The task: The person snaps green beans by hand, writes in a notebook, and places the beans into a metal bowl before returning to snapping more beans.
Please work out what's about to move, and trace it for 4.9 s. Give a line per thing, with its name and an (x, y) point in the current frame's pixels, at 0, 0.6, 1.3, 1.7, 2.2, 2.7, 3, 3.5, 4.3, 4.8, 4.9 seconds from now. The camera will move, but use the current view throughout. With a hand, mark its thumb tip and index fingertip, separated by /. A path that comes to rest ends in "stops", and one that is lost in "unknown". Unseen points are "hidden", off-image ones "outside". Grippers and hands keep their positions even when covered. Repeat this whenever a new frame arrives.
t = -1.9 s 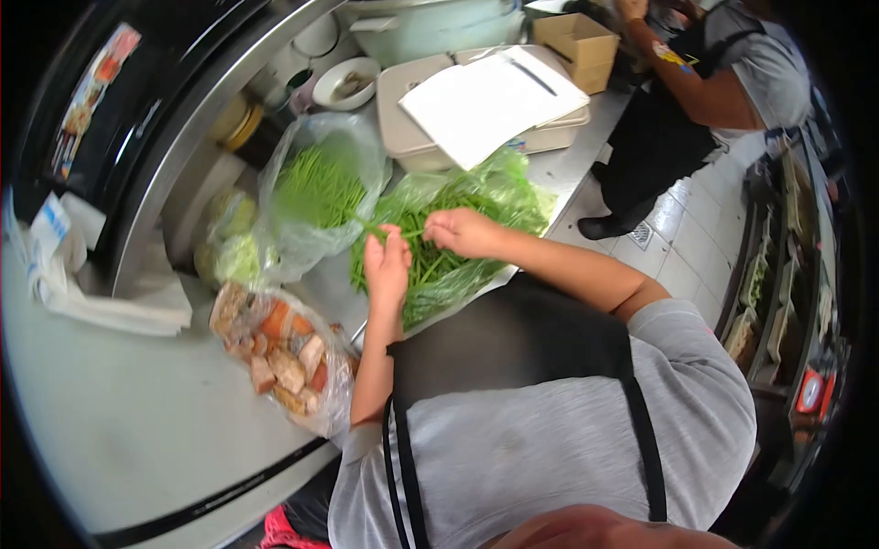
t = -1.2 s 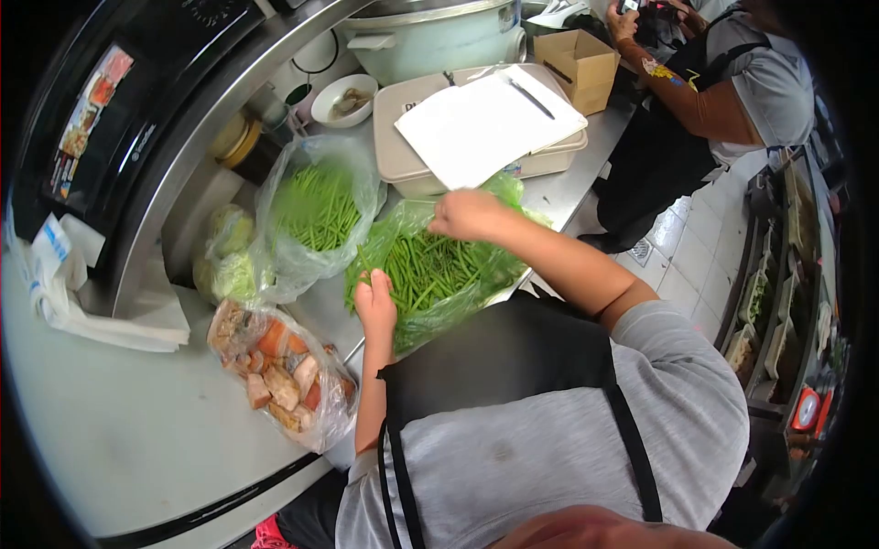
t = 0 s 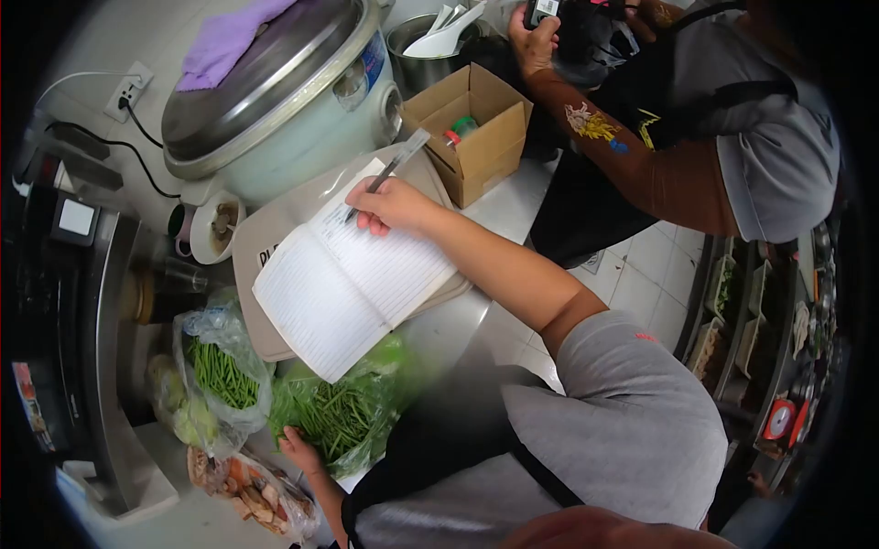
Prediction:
black pen: (382, 178) (393, 174) (367, 171) (332, 165) (345, 178) (350, 176) (350, 176) (349, 179) (361, 230) (356, 252) (356, 252)
left hand: (284, 427)/(296, 434) (278, 422)/(290, 433) (283, 421)/(290, 426) (286, 421)/(287, 423) (286, 422)/(288, 424) (289, 420)/(289, 423) (289, 420)/(289, 423) (289, 420)/(290, 422) (285, 422)/(287, 422) (259, 441)/(270, 438) (260, 444)/(271, 440)
right hand: (351, 202)/(352, 209) (358, 197)/(356, 202) (354, 193)/(360, 200) (313, 194)/(330, 192) (325, 202)/(340, 202) (335, 206)/(346, 206) (335, 206)/(346, 205) (336, 207)/(347, 205) (367, 244)/(385, 222) (300, 458)/(311, 444) (301, 464)/(312, 454)

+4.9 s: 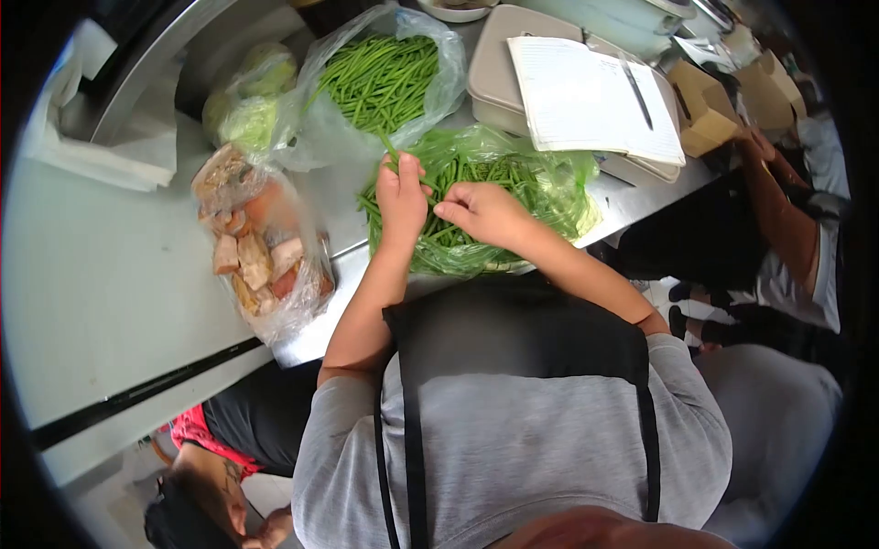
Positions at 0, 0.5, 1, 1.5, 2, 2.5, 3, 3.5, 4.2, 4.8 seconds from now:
green bean: (404, 165) (435, 181) hidden hidden hidden hidden hidden hidden hidden hidden
green bean: hidden hidden hidden hidden hidden hidden (452, 162) (452, 193) (470, 177) (462, 183)
left hand: (406, 154)/(416, 163) (423, 158)/(436, 166) (375, 60)/(362, 53) (470, 192)/(467, 185) (452, 169)/(449, 169) (466, 183)/(466, 181) (448, 149)/(461, 153) (448, 169)/(457, 178) (460, 180)/(465, 185) (460, 169)/(464, 172)
right hand: (440, 210)/(450, 212) (456, 202)/(456, 205) (494, 198)/(492, 189) (516, 172)/(507, 161) (499, 175)/(504, 169) (512, 163)/(510, 172) (468, 201)/(477, 201) (474, 188)/(481, 181) (491, 178)/(490, 171) (472, 190)/(477, 203)

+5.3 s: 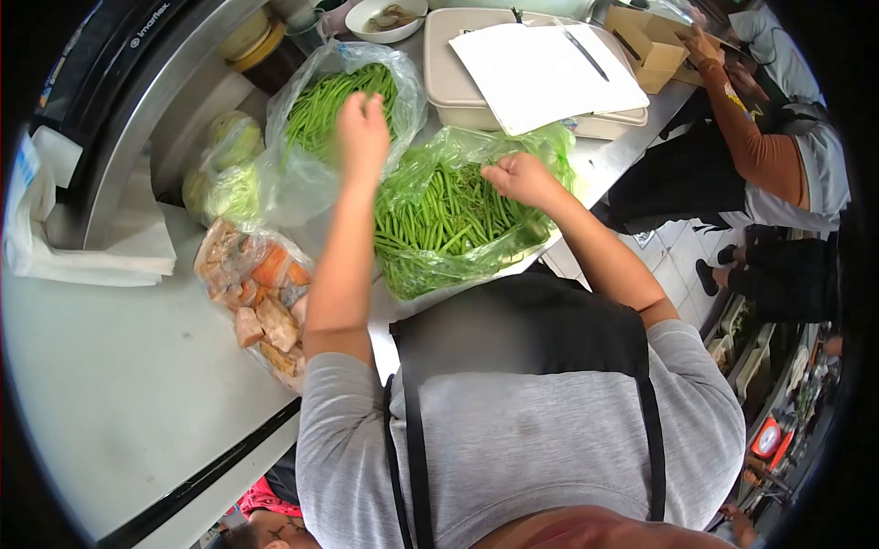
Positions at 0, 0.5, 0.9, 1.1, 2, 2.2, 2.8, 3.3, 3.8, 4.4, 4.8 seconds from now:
a few green beans: hidden hidden hidden (472, 173) (437, 164) (432, 169) (408, 179) (479, 236) (449, 189) (424, 171) (389, 176)
left hand: (379, 102)/(378, 101) (453, 196)/(439, 187) (458, 208)/(452, 201) (462, 205)/(454, 200) (434, 155)/(444, 155) (420, 160)/(428, 159) (419, 178)/(426, 177) (478, 251)/(472, 243) (452, 199)/(445, 195) (425, 167)/(429, 166) (409, 175)/(409, 179)
right hand: (487, 174)/(500, 183) (486, 202)/(480, 185) (495, 170)/(479, 152) (497, 161)/(489, 151) (466, 188)/(471, 185) (470, 172)/(467, 181) (483, 250)/(464, 238) (505, 239)/(503, 236) (487, 191)/(487, 188) (469, 195)/(475, 194) (461, 212)/(470, 208)

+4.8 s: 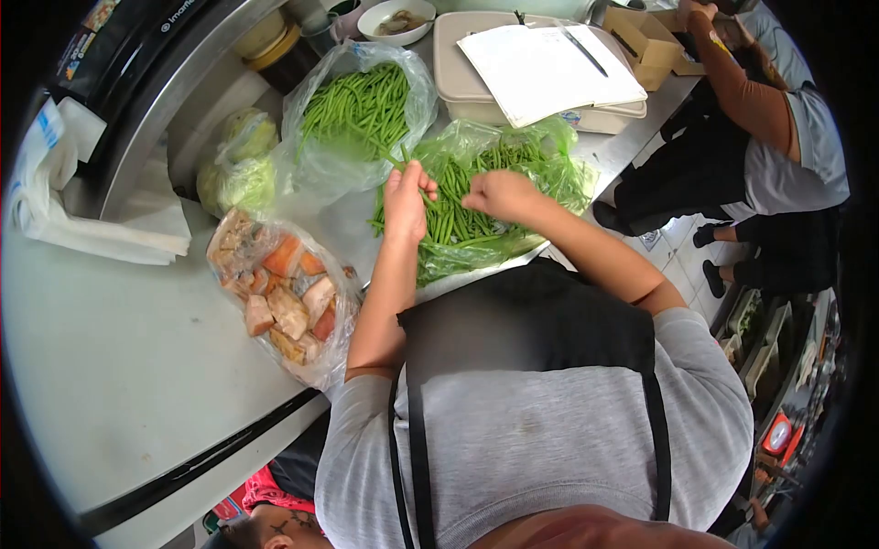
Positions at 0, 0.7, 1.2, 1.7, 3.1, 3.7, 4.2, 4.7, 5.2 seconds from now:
metal bowl: hidden hidden hidden (759, 389) (759, 389) (551, 163) (559, 167) (201, 105) (233, 31)
clear plastic bag of beans: (357, 114) (357, 114) (357, 114) (357, 114) (357, 114) (357, 114) (343, 115) (334, 139) (327, 114)
a few green beans: (402, 163) (437, 142) (416, 160) (448, 172) (409, 168) hidden hidden hidden hidden
left hand: (422, 162)/(421, 166) (455, 149)/(464, 152) (429, 154)/(437, 164) (456, 177)/(450, 169) (400, 145)/(411, 153) (311, 138)/(259, 125) (234, 148)/(243, 134) (229, 108)/(235, 87) (206, 93)/(210, 85)
right hand: (471, 198)/(480, 196) (487, 153)/(493, 156) (475, 151)/(483, 166) (475, 179)/(480, 175) (469, 174)/(466, 173) (602, 176)/(596, 171) (613, 201)/(593, 178) (372, 76)/(354, 35) (383, 26)/outside

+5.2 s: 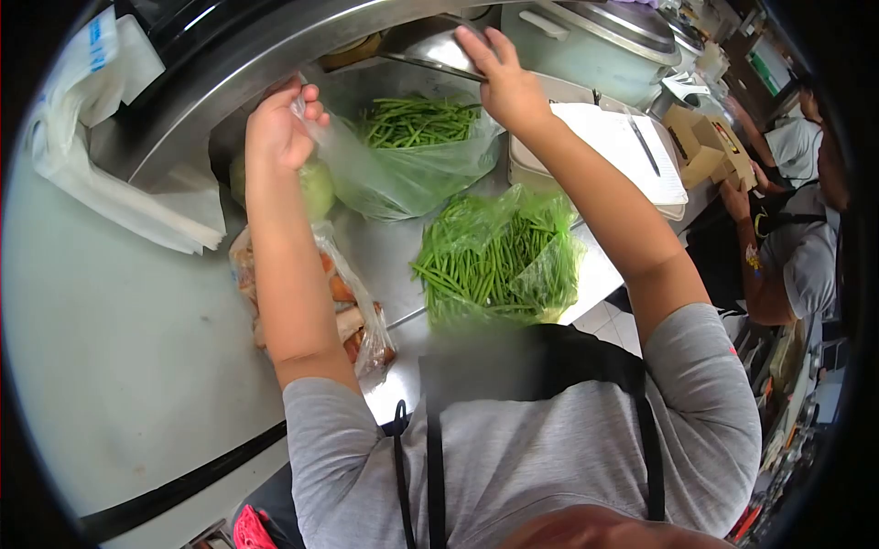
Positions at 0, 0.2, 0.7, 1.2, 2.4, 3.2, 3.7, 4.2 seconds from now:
metal bowl: (442, 52) (475, 70) (392, 249) (401, 266) (401, 266) (401, 266) (401, 266) (392, 252)
clear plastic bag of beans: (409, 148) (406, 146) (407, 127) (416, 133) stops
left hand: (294, 81)/(301, 73) (289, 76)/(299, 74) (290, 87)/(302, 87) (428, 201)/(421, 187) (451, 279)/(439, 271) (429, 295)/(418, 277) (433, 298)/(426, 295) (435, 281)/(413, 250)
right hand: (493, 79)/(465, 31) (523, 97)/(529, 43) (436, 228)/(429, 194) (509, 246)/(521, 239) (553, 253)/(564, 239) (611, 236)/(618, 214) (513, 298)/(517, 292) (542, 271)/(544, 260)

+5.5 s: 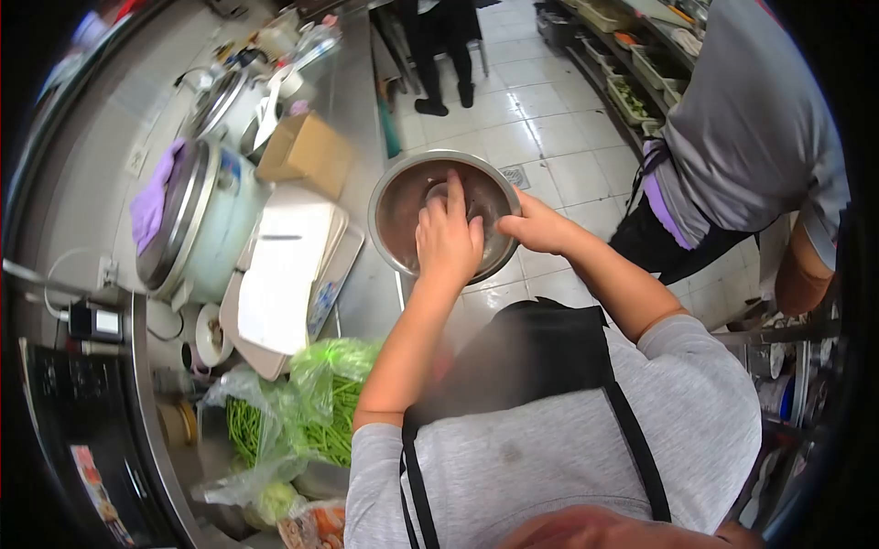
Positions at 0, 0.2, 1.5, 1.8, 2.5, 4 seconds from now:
metal bowl: (444, 215) (506, 157) (743, 39) (750, 74) hidden hidden
green plastic bag of beans: (327, 401) (327, 401) (327, 401) (327, 401) (327, 401) (345, 414)
left hand: (480, 221)/(457, 178) (527, 197)/(517, 160) (594, 145)/(594, 148) (603, 157)/(600, 161) (583, 199)/(579, 200) (377, 438)/(370, 456)
right hand: (501, 222)/(484, 181) (550, 180)/(535, 135) (751, 59)/(751, 62) (771, 74)/(776, 82) (633, 97)/(632, 100) (291, 393)/(286, 408)

